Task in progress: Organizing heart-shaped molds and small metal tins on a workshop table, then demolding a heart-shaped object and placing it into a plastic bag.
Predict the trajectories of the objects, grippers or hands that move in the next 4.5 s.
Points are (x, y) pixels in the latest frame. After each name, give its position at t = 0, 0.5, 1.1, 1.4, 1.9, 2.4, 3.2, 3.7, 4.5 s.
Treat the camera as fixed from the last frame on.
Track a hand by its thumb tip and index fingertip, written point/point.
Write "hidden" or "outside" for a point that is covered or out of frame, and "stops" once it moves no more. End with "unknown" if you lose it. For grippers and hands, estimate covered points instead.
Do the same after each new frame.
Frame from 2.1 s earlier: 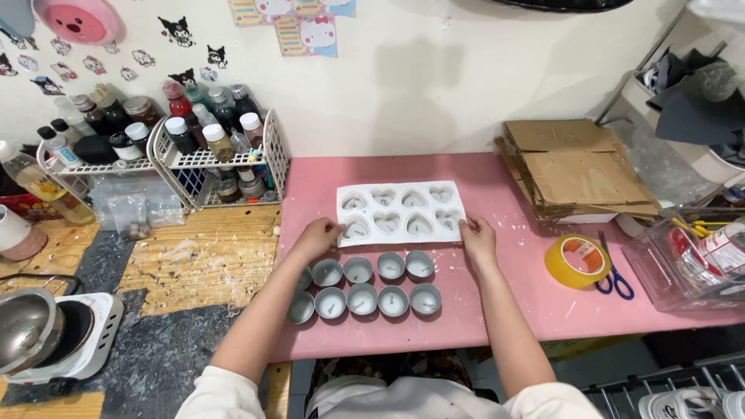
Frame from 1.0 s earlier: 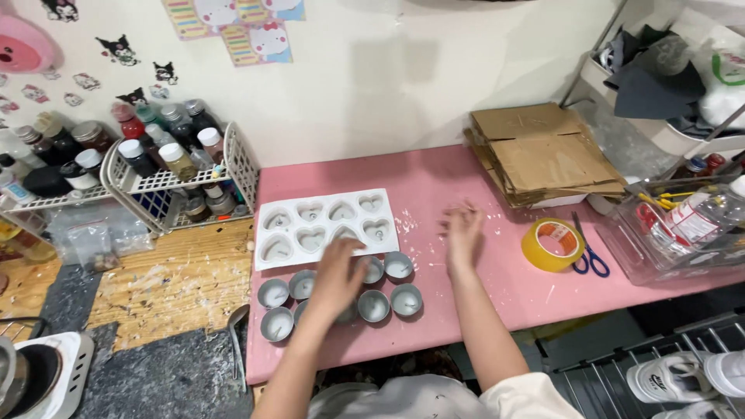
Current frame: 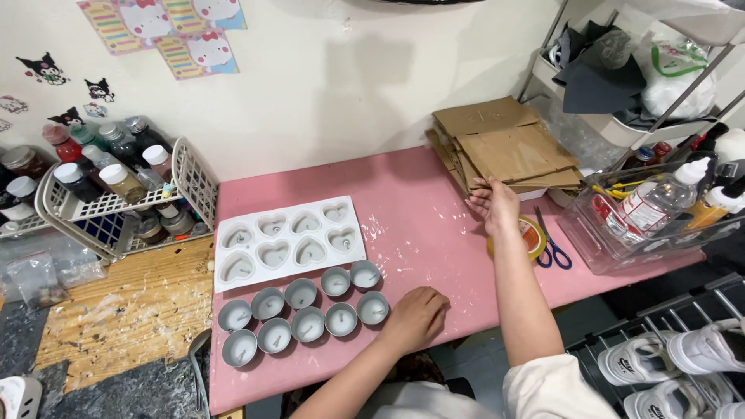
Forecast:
stack of flattened cardboard boxes: (505, 145) (504, 147) (500, 142) (426, 165) (412, 181) stops
crumpled clear plastic wrapping: (579, 135) (579, 135) (579, 135) (579, 135) (579, 135) (579, 135) (530, 131) (503, 135) (532, 133)
left hand: (443, 313)/(445, 305) (441, 314)/(441, 306) (442, 316)/(442, 309) (442, 315)/(442, 303) (440, 313)/(440, 301) (443, 311)/(443, 302) (481, 293)/(478, 275) (466, 218)/(469, 209) (491, 205)/(483, 196)
right hand: (494, 178)/(479, 183) (492, 193)/(499, 195) (488, 165)/(503, 167) (412, 198)/(440, 207) (424, 236)/(413, 245) (495, 170)/(517, 123) (543, 142)/(546, 137) (510, 165)/(500, 152) (549, 168)/(544, 153)

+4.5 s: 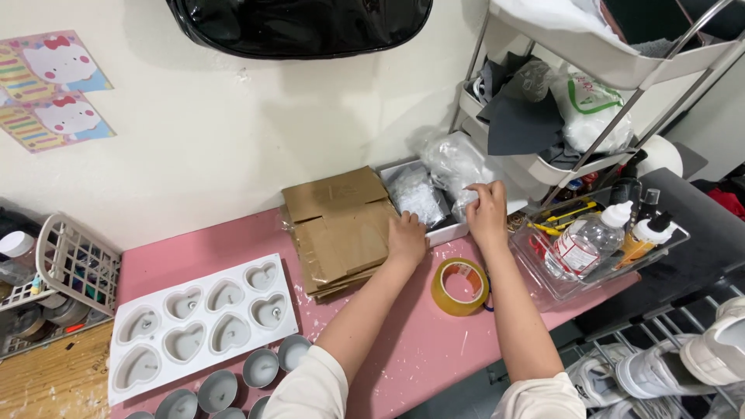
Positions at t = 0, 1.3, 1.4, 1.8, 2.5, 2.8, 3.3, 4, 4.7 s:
crumpled clear plastic wrapping: (456, 166) (470, 224) (466, 222) (464, 217) hidden hidden hidden hidden hidden
small clear plastic bag: hidden hidden hidden hidden hidden hidden hidden (420, 203) (440, 185)
left hand: (427, 240)/(418, 230) (415, 230)/(407, 226) (415, 230)/(407, 226) (416, 234)/(405, 218) (419, 237)/(405, 215) (421, 239)/(405, 214) (419, 235)/(403, 210) (418, 242)/(396, 213) (371, 319)/(350, 285)
right hand: (476, 202)/(469, 187) (460, 243)/(468, 223) (461, 225)/(466, 218) (463, 210)/(468, 206) (428, 178)/(432, 165) (402, 197)/(419, 167) (416, 201)/(437, 180) (419, 211)/(417, 190) (450, 188)/(451, 180)

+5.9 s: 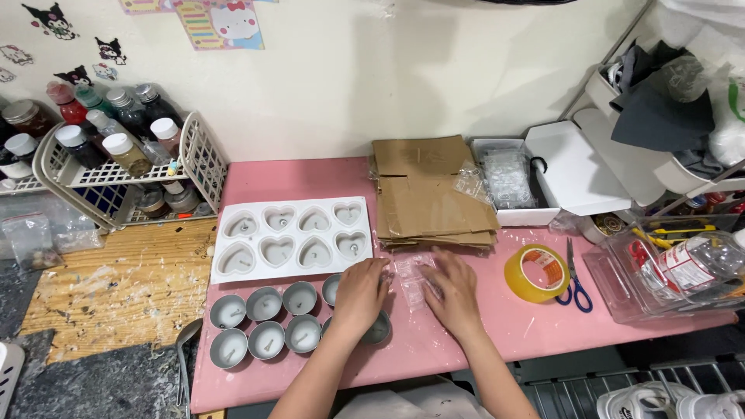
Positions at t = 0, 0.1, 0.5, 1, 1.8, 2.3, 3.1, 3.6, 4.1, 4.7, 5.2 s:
small clear plastic bag: (411, 277) (407, 279) (398, 300) stops
left hand: (386, 281)/(386, 262) (377, 279)/(376, 260) (330, 264)/(327, 243) (353, 263)/(343, 241) (359, 258)/(343, 241) (356, 257)/(336, 222) (351, 245)/(332, 235) (351, 242)/(334, 242) (340, 241)/(329, 241) (330, 229)/(318, 234) (364, 229)/(352, 234)
right hand: (427, 286)/(428, 268) (420, 290)/(415, 272) (379, 254)/(376, 242) (362, 241)/(370, 250) (365, 242)/(367, 244) (357, 235)/(369, 221) (360, 239)/(365, 222) (359, 243)/(366, 217) (355, 250)/(366, 225) (367, 246)/(367, 232) (367, 240)/(355, 230)

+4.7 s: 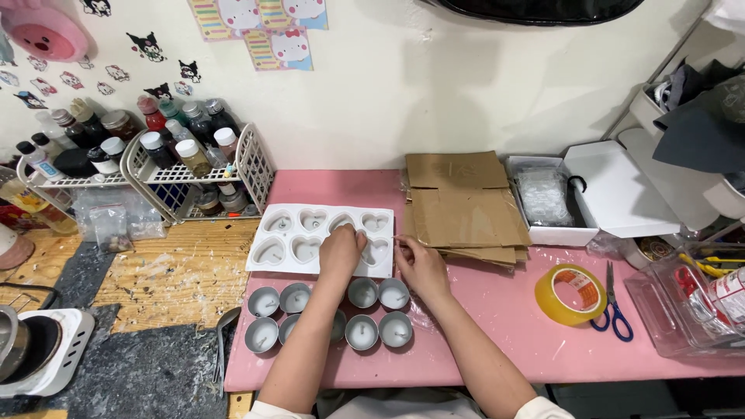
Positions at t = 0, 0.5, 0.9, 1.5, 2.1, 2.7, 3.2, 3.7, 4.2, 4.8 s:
pale heart-shaped candle: (374, 251) (380, 255) (387, 259) (346, 231) (340, 230) (383, 256) stops
left hand: (362, 234)/(351, 238) (393, 233)/(382, 238) (382, 249)/(371, 239) (334, 225)/(334, 231) (328, 230)/(326, 236) (376, 252)/(374, 248) (383, 259)/(375, 244) (383, 257)/(378, 248) stops
right hand: (396, 252)/(397, 239) (396, 246)/(386, 236) (399, 243)/(382, 236) (388, 248)/(388, 235) (369, 250)/(361, 240) (395, 261)/(389, 250) (395, 259)/(392, 247) (393, 258)/(392, 246) (397, 257)/(396, 248) (392, 258)/(395, 239)

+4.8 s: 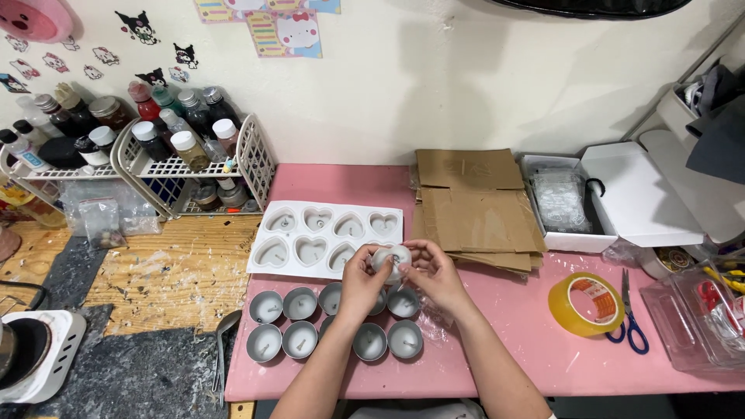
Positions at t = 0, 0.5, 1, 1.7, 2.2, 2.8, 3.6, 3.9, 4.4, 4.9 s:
small clear plastic bag: (433, 317) (433, 317) (433, 317) (433, 317) (433, 317) (433, 317) (442, 320) (479, 299) (465, 277) (470, 281)
pale heart-shaped candle: (391, 261) (392, 260) (391, 258) (397, 262) (412, 267) (487, 292) (494, 293) (513, 294) (484, 303) (490, 298)
left hand: (391, 260)/(389, 253) (392, 260)/(389, 254) (393, 263)/(390, 254) (399, 268)/(396, 254) (402, 263)/(405, 247) (430, 292)/(435, 288) (440, 287)/(441, 282) (462, 271)/(454, 267) (454, 264)/(449, 260) (451, 280)/(451, 274)
right hand: (402, 265)/(405, 244) (408, 263)/(412, 239) (403, 273)/(405, 263) (403, 269)/(412, 239) (426, 265)/(422, 257) (497, 290)/(497, 277) (502, 289)/(499, 277) (523, 289)/(518, 274) (490, 304)/(489, 290) (495, 300)/(497, 287)

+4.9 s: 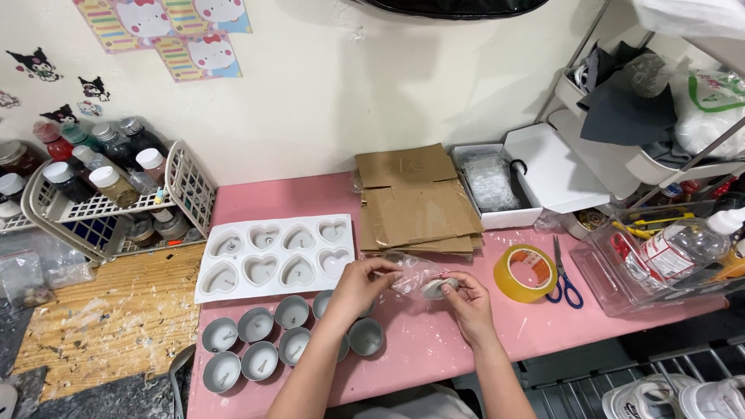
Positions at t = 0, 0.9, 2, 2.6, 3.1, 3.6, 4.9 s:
small clear plastic bag: (413, 275) (421, 293) (423, 309) (409, 332) (413, 340) (410, 329) (401, 307)
pale heart-shaped candle: (439, 287) (439, 289) (422, 275) (415, 298) (425, 309) (424, 307) (413, 285)
left hand: (397, 277)/(397, 271) (401, 289)/(398, 284) (406, 311)/(406, 303) (406, 314)/(405, 306) (405, 322)/(409, 315) (405, 324)/(410, 316) (401, 302)/(402, 294)
right hand: (444, 289)/(444, 276) (448, 288)/(445, 275) (439, 275)/(439, 261) (422, 296)/(424, 284) (430, 301)/(428, 295) (428, 301)/(425, 292) (423, 282)/(418, 273)

